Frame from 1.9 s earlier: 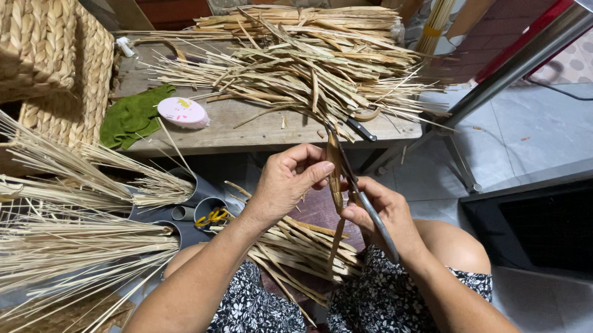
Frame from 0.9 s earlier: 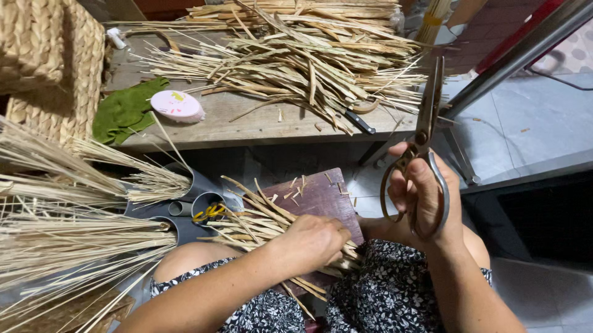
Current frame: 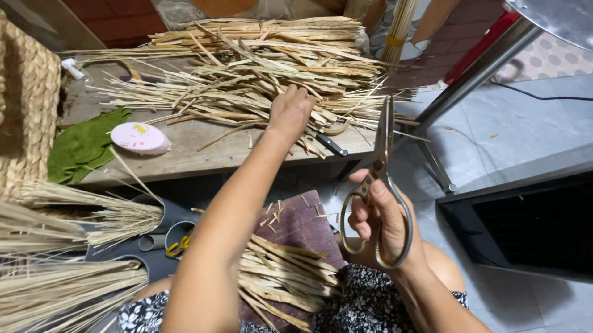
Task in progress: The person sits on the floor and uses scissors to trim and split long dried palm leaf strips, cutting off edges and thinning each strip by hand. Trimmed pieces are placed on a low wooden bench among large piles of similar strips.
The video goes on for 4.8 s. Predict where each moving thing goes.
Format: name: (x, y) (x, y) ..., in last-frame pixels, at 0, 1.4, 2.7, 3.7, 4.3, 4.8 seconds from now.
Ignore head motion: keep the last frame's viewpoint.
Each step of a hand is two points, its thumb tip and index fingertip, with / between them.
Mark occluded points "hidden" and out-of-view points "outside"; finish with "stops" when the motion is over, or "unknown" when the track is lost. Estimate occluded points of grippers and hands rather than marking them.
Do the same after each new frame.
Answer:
large metal scissors: (380, 174) (315, 219) (326, 205) (315, 223) (313, 219) (375, 178)
dried palm leaf strip: hidden (285, 222) (301, 236) (297, 243) (302, 248) (245, 172)
left hand: (309, 104)/(313, 101) (273, 187)/(277, 181) (278, 204)/(293, 190) (279, 199)/(286, 194) (283, 199)/(289, 196) (248, 188)/(242, 179)
right hand: (379, 183)/(355, 177) (295, 250)/(306, 201) (305, 237)/(305, 207) (298, 248)/(299, 215) (300, 245)/(299, 221) (368, 196)/(357, 184)

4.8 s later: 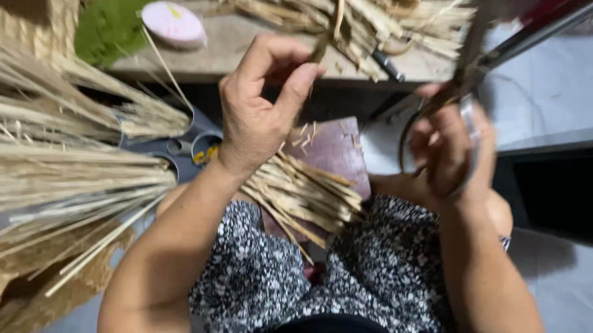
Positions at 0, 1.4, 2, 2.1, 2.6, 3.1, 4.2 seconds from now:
large metal scissors: (459, 93) (488, 78) (492, 84) (497, 79) (431, 74) (325, 72) (343, 80)
dried palm leaf strip: hidden hidden (380, 12) outside (288, 69) (301, 68) (314, 74)
left hand: (319, 72)/(314, 59) (338, 19)/(345, 11) (417, 10)/outside outside (281, 9)/outside (291, 32)/(291, 21) (313, 49)/(309, 46)
right hand: (444, 113)/(430, 101) (503, 103)/(457, 79) (502, 96)/(469, 77) (504, 92)/(472, 73) (413, 94)/(421, 63) (309, 111)/(329, 53) (324, 112)/(333, 76)

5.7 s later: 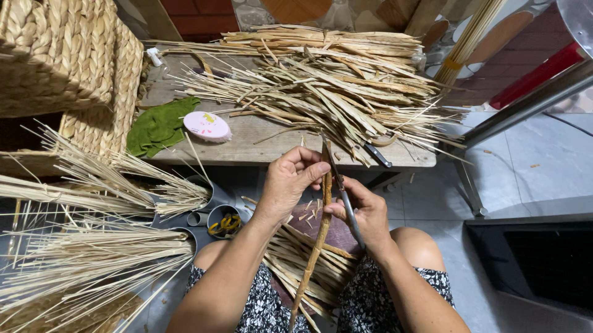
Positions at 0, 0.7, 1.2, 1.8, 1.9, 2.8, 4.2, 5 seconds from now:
large metal scissors: (342, 191) (424, 212) (456, 240) (420, 231) (420, 230) (375, 212) (378, 221) (369, 218)
dried palm leaf strip: hidden hidden hidden hidden hidden (358, 225) (351, 264) (348, 260)
left hand: (325, 167)/(322, 163) (318, 183)/(313, 180) (344, 261)/(355, 253) (347, 134)/(350, 130) (349, 135)/(351, 133) (359, 189)/(355, 187) (356, 191)/(360, 186) (358, 195)/(355, 194)
right hand: (326, 208)/(334, 178) (412, 220)/(405, 207) (446, 245)/(437, 232) (410, 238)/(403, 227) (410, 236)/(403, 226) (352, 235)/(374, 197) (358, 232)/(367, 203) (351, 237)/(361, 209)

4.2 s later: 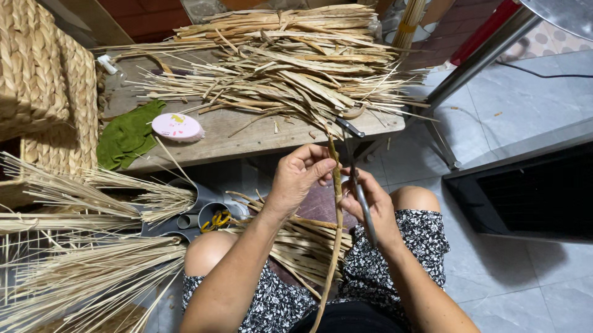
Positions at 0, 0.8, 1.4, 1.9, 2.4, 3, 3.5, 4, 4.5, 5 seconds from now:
large metal scissors: (357, 188) (349, 187) (400, 177) (421, 186) (418, 184) (413, 180) (412, 177) (414, 150) (380, 147) (351, 184)
dried palm leaf strip: (338, 231) (336, 228) (318, 183) hidden hidden hidden hidden hidden hidden hidden
dried palm leaf strip: hidden hidden hidden hidden hidden (300, 72) (327, 95) (356, 198) (340, 222) (336, 211)
left hand: (332, 163)/(334, 157) (334, 167)/(332, 167) (342, 185)/(343, 180) (331, 195)/(335, 189) (304, 66)/(308, 57) (284, 82)/(287, 78) (318, 109)/(314, 109) (352, 206)/(345, 204) (350, 177)/(347, 178) (333, 166)/(332, 165)
right hand: (340, 201)/(344, 173) (336, 207)/(341, 179) (389, 184)/(384, 172) (415, 192)/(410, 181) (410, 192)/(405, 178) (403, 190)/(399, 175) (401, 188)/(398, 173) (386, 165)/(398, 139) (358, 164)/(366, 141) (337, 205)/(349, 171)

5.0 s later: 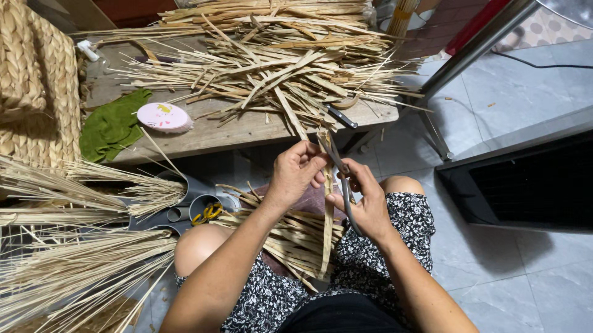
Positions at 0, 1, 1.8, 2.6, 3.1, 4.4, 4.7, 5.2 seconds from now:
large metal scissors: (343, 176) (349, 180) (347, 179) (344, 180) (389, 166) (421, 170) stops
dried palm leaf strip: (328, 203) (330, 202) (335, 221) (340, 223) (309, 179) (303, 224) stops
dried palm leaf strip: hidden hidden hidden hidden hidden hidden (295, 69) (302, 134)
left hand: (324, 157)/(324, 157) (327, 158)/(326, 161) (325, 155)/(325, 151) (330, 161)/(330, 156) (287, 129)/(289, 125) (292, 70)/(293, 67) (289, 69)/(286, 68) (304, 132)/(304, 131)
right hand: (328, 198)/(341, 163) (333, 193)/(339, 170) (335, 195)/(336, 170) (331, 195)/(334, 173) (383, 174)/(374, 164) (429, 180)/(406, 166) (432, 176)/(408, 164) (419, 176)/(405, 162)

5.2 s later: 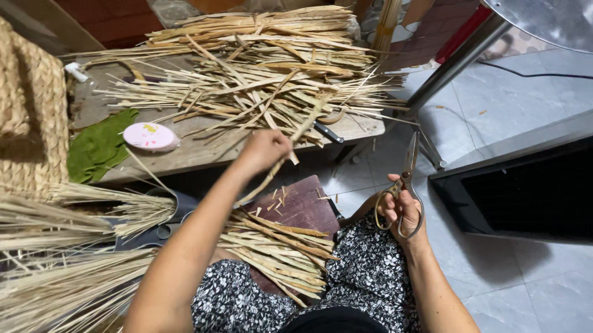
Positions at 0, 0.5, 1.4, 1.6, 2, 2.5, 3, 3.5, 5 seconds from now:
large metal scissors: (406, 182) (392, 165) (357, 166) (355, 163) (353, 169) (328, 196) (324, 195) (336, 191) (330, 205)
dried palm leaf strip: (287, 150) (337, 209) (321, 222) (322, 212) (323, 216) (314, 204) (316, 206) (315, 207) (313, 231)
left hand: (289, 148)/(290, 147) (332, 220)/(337, 221) (329, 203)/(328, 198) (326, 195)/(325, 195) (328, 199)/(325, 197) (310, 181)/(310, 179) (310, 180)/(308, 181) (309, 182)/(310, 183) (308, 185)/(312, 183)
right hand: (404, 191)/(391, 177) (374, 183)/(375, 158) (329, 181)/(343, 157) (331, 182)/(343, 157) (330, 185)/(343, 161) (312, 218)/(325, 183) (311, 217)/(321, 187) (321, 208)/(326, 185) (317, 221)/(319, 199)

